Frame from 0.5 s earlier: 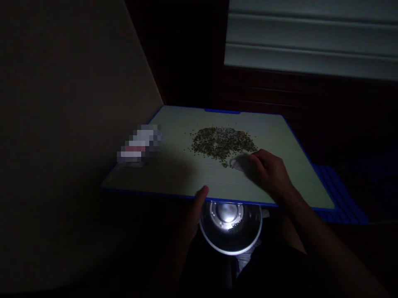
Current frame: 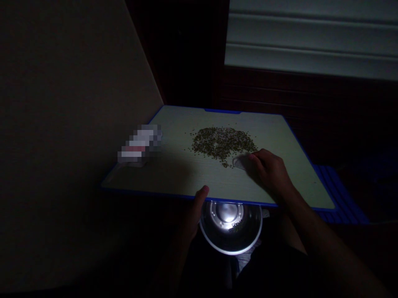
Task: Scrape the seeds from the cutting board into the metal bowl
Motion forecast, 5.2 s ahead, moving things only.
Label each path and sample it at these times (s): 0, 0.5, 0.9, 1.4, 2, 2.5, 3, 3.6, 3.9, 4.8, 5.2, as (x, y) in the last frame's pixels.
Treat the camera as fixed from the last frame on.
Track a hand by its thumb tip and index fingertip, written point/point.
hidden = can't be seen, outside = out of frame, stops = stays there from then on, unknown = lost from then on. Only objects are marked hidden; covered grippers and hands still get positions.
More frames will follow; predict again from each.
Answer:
clear plastic scraper: (243, 161) (240, 165) (237, 171) (239, 187) (238, 180) (238, 189) (238, 191) (237, 192) (250, 152) (233, 145) (224, 144)
right hand: (251, 158)/(249, 162) (248, 160)/(246, 165) (244, 167)/(243, 171) (240, 181)/(238, 184) (242, 173)/(244, 180) (238, 183)/(232, 183) (238, 185)/(233, 187) (238, 185)/(237, 188) (261, 153)/(256, 153) (238, 148)/(235, 148) (225, 145)/(221, 147)

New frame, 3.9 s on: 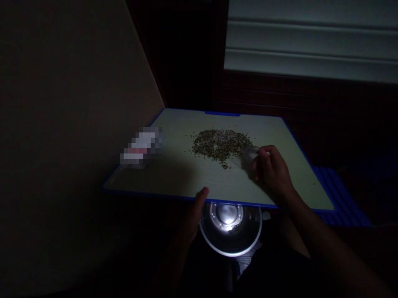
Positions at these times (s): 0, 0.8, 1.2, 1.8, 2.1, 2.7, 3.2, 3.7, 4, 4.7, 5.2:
clear plastic scraper: (249, 154) (233, 147) (224, 146) (227, 162) (232, 164) (230, 163) (230, 162) (245, 168) (242, 173) (239, 192) (238, 185)
left hand: (205, 187)/(202, 183) (205, 189)/(209, 189) stops
right hand: (260, 155)/(255, 154) (237, 150)/(235, 150) (225, 147)/(220, 149) (239, 162)/(231, 159) (246, 166)/(240, 162) (240, 166)/(232, 162) (243, 166)/(236, 162) (256, 173)/(250, 168) (255, 178)/(247, 173) (248, 192)/(240, 188) (253, 185)/(248, 183)

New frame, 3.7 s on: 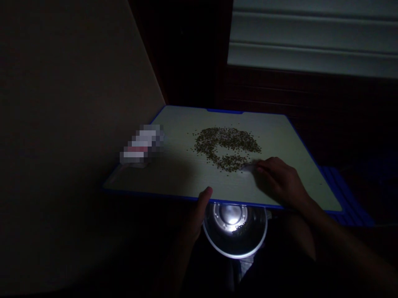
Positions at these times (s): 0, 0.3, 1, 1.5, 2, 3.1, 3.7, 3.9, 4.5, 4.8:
clear plastic scraper: (249, 167) (246, 172) (244, 192) (242, 184) (256, 161) (246, 186) (246, 173) (252, 167) (250, 168) (243, 175)
right hand: (261, 172)/(255, 168) (260, 178)/(252, 172) (254, 192)/(245, 188) (258, 185)/(252, 182) (266, 164)/(261, 160) (254, 186)/(249, 184) (259, 175)/(254, 174) (263, 167)/(259, 166) (259, 169)/(254, 166) (254, 178)/(246, 174)

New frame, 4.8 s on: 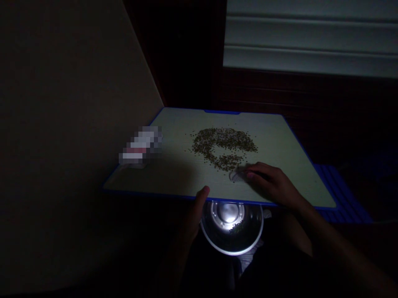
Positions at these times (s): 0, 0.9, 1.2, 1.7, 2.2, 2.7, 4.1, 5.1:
clear plastic scraper: (239, 174) (237, 182) (236, 184) (232, 186) (232, 188) (240, 163) (234, 191) (241, 165)
right hand: (249, 176)/(242, 173) (247, 184)/(240, 180) (245, 185)/(235, 177) (237, 184)/(229, 179) (238, 188)/(231, 181) (247, 166)/(241, 161) (239, 191)/(232, 187) (248, 165)/(243, 164)

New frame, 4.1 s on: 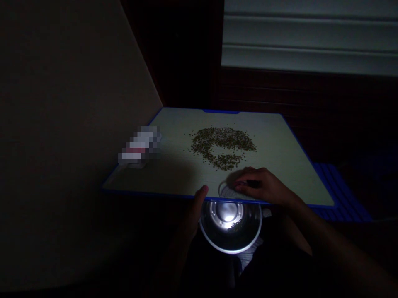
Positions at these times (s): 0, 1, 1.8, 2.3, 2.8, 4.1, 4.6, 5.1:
clear plastic scraper: (233, 190) (240, 165) (235, 172) (234, 187) (234, 190) (240, 170) (235, 177) (235, 190)
right hand: (237, 190)/(231, 186) (247, 165)/(242, 163) (244, 170)/(240, 170) (239, 185)/(237, 186) (239, 185)/(237, 186) (247, 168)/(242, 167) (242, 175)/(239, 177) (238, 186)/(232, 186)

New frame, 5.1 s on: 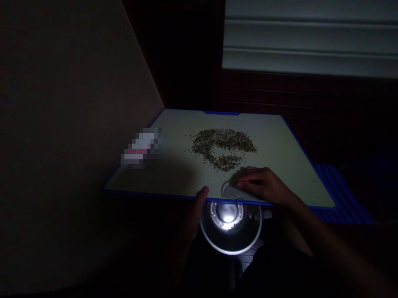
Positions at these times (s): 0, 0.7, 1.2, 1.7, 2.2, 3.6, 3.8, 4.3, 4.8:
clear plastic scraper: (236, 190) (246, 159) (252, 156) (251, 160) (245, 169) (238, 190) (239, 192) (238, 191) (251, 156)
right hand: (239, 187)/(233, 187) (257, 161)/(252, 160) (264, 159)/(258, 156) (260, 159)/(256, 158) (254, 165)/(250, 168) (242, 183)/(241, 189) (241, 185)/(241, 191) (243, 182)/(242, 188) (263, 158)/(258, 153)

